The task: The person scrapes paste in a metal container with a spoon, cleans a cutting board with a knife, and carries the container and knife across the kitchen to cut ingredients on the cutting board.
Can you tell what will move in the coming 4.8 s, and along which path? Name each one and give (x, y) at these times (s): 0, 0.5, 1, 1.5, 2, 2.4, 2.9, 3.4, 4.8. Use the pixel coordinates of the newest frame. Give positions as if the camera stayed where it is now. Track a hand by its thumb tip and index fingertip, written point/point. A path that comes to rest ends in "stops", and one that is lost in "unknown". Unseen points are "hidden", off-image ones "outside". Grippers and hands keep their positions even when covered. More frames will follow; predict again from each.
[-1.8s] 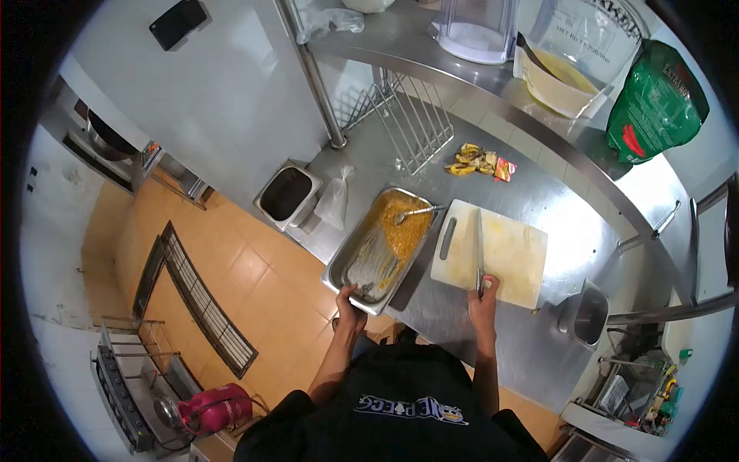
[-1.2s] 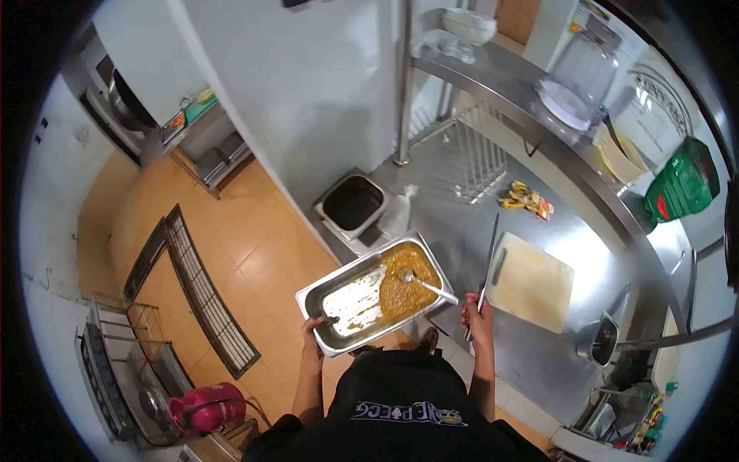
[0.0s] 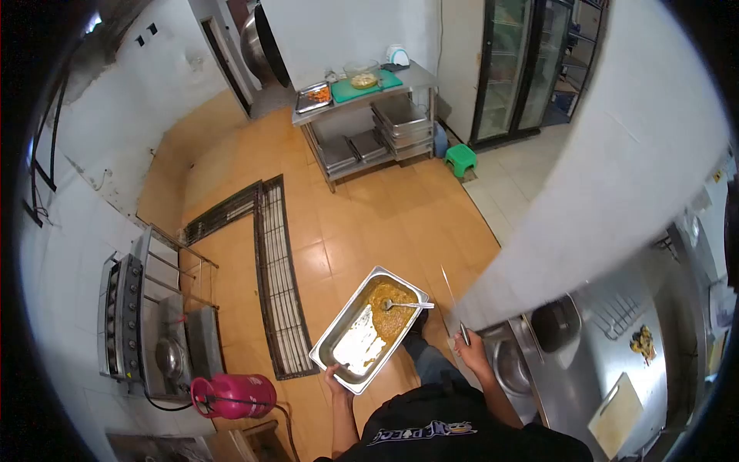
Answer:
deep metal container of yellow paste: (369, 329) (337, 229) (333, 176) (329, 118) (329, 105) (333, 95) (336, 95) (344, 91) (347, 77)
steel kitchen knife: (456, 312) (436, 204) (443, 192) (404, 122) (399, 96) (395, 68) (398, 68) (408, 68) (406, 63)
glass bowl of tofu cubes: (363, 76) (363, 76) (363, 76) (363, 76) (363, 76) (363, 76) (369, 83) (382, 87) (392, 102)
left hand: (335, 365)/(339, 354) (319, 265)/(323, 257) (325, 212)/(328, 206) (320, 140)/(324, 138) (323, 124)/(324, 124) (333, 117)/(331, 118) (337, 116)/(335, 119) (344, 106)/(344, 111) (330, 115)/(336, 118)
right hand: (456, 334)/(456, 336) (438, 226)/(437, 230) (437, 200)/(437, 208) (399, 132)/(400, 138) (394, 104)/(395, 109) (385, 76)/(390, 80) (387, 78)/(391, 78) (398, 76)/(402, 75) (399, 76)/(402, 76)

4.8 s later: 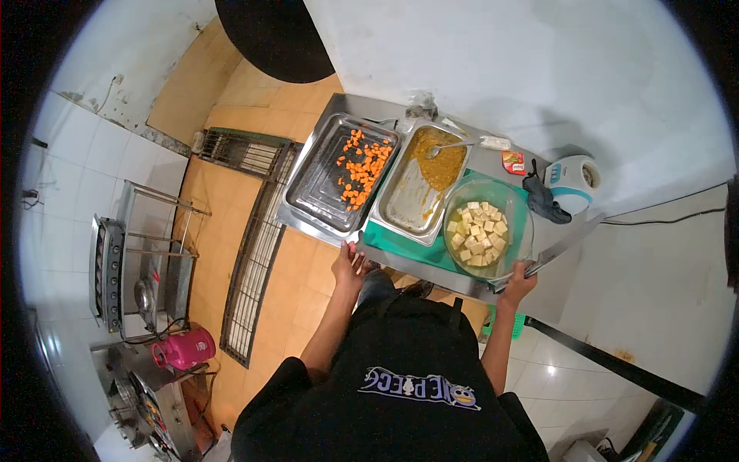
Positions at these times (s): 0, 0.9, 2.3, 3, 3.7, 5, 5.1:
steel kitchen knife: (557, 247) (533, 257) (407, 166) (395, 158) hidden (348, 184) (348, 184)
wide steel chef's knife: (468, 275) (468, 275) (468, 275) (468, 275) (511, 226) (410, 367) (390, 379)
glass bowl of tofu cubes: (487, 230) (478, 216) stops
steel tray of chopped carrots: (343, 173) (337, 174) (334, 182) (334, 181) (345, 170) (303, 294) (299, 309)
left hand: (342, 241)/(353, 244) (327, 210)/(320, 212) (313, 222)/(316, 216) (313, 221)/(315, 214) (316, 214)/(320, 207) (277, 311)/(284, 300) (271, 320)/(280, 311)
right hand: (517, 260)/(521, 266) (530, 265)/(530, 273) (403, 200)/(414, 192) (394, 207)/(400, 195) (508, 262)/(523, 248) (409, 362)/(407, 363) (395, 369)/(391, 374)

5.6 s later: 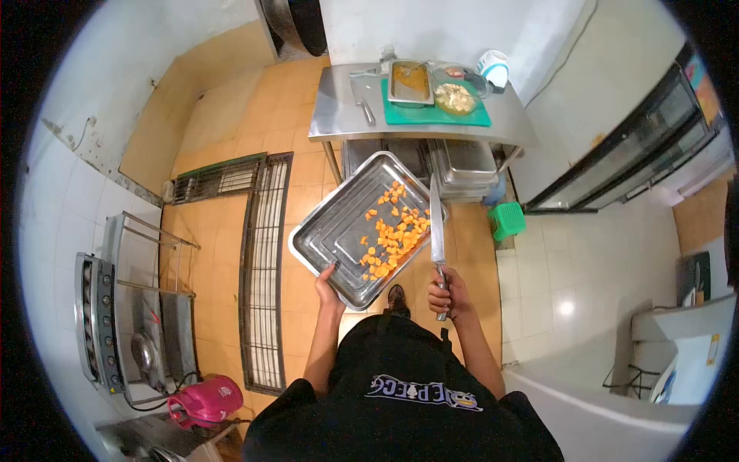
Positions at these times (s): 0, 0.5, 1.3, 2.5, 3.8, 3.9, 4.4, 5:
wide steel chef's knife: (438, 237) (385, 335) (332, 403) outside outside outside outside outside
steel tray of chopped carrots: (366, 230) (324, 318) (272, 389) outside outside stops
left hand: (331, 264)/(339, 256) (291, 343)/(299, 330) (250, 403)/(256, 391) outside outside outside outside outside
right hand: (445, 265)/(443, 283) (386, 353)/(386, 367) (337, 414)/(336, 423) outside outside outside outside outside

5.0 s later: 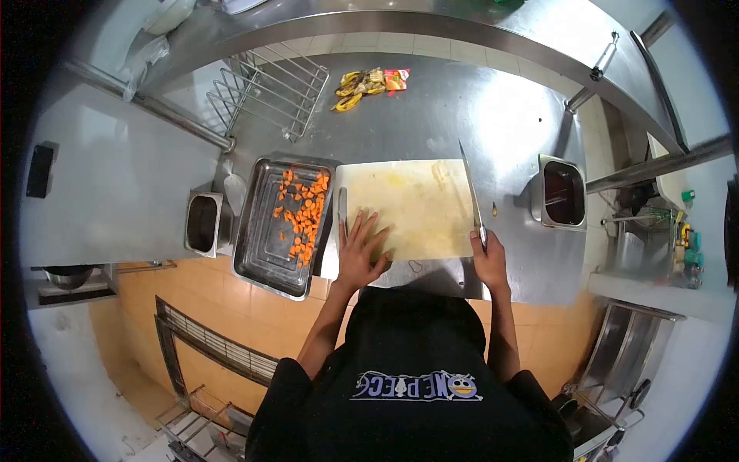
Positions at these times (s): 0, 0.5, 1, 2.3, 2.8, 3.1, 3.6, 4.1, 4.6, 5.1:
wide steel chef's knife: (473, 196) (442, 207) (423, 200) (415, 215) (393, 222) (390, 222) (392, 223) (390, 221) (389, 216) (397, 238)
small bunch of carrot pieces: hidden hidden (319, 182) (376, 200) stops
left hand: (389, 252)/(388, 229) (330, 221)/(338, 212) (317, 188)/(315, 176) (369, 204)/(370, 195) (376, 205)/(375, 201) stops
right hand: (473, 235)/(477, 233) (449, 238)/(446, 249) (426, 239)/(426, 242) (412, 248)/(411, 253) (400, 263)/(405, 231) (402, 262)/(402, 232) (404, 264)/(401, 233) (403, 266)/(400, 233) (407, 260)/(401, 228) (416, 283)/(412, 251)

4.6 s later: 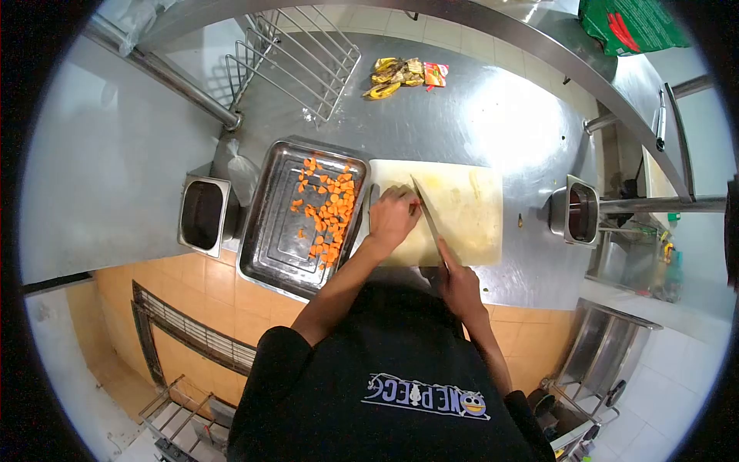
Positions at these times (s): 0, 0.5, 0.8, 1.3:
wide steel chef's knife: (430, 222) (438, 246) (432, 243) (427, 242)
right hand: (444, 268)/(443, 236) (454, 292)/(454, 261) (439, 280)/(443, 252) (438, 278)/(439, 249)

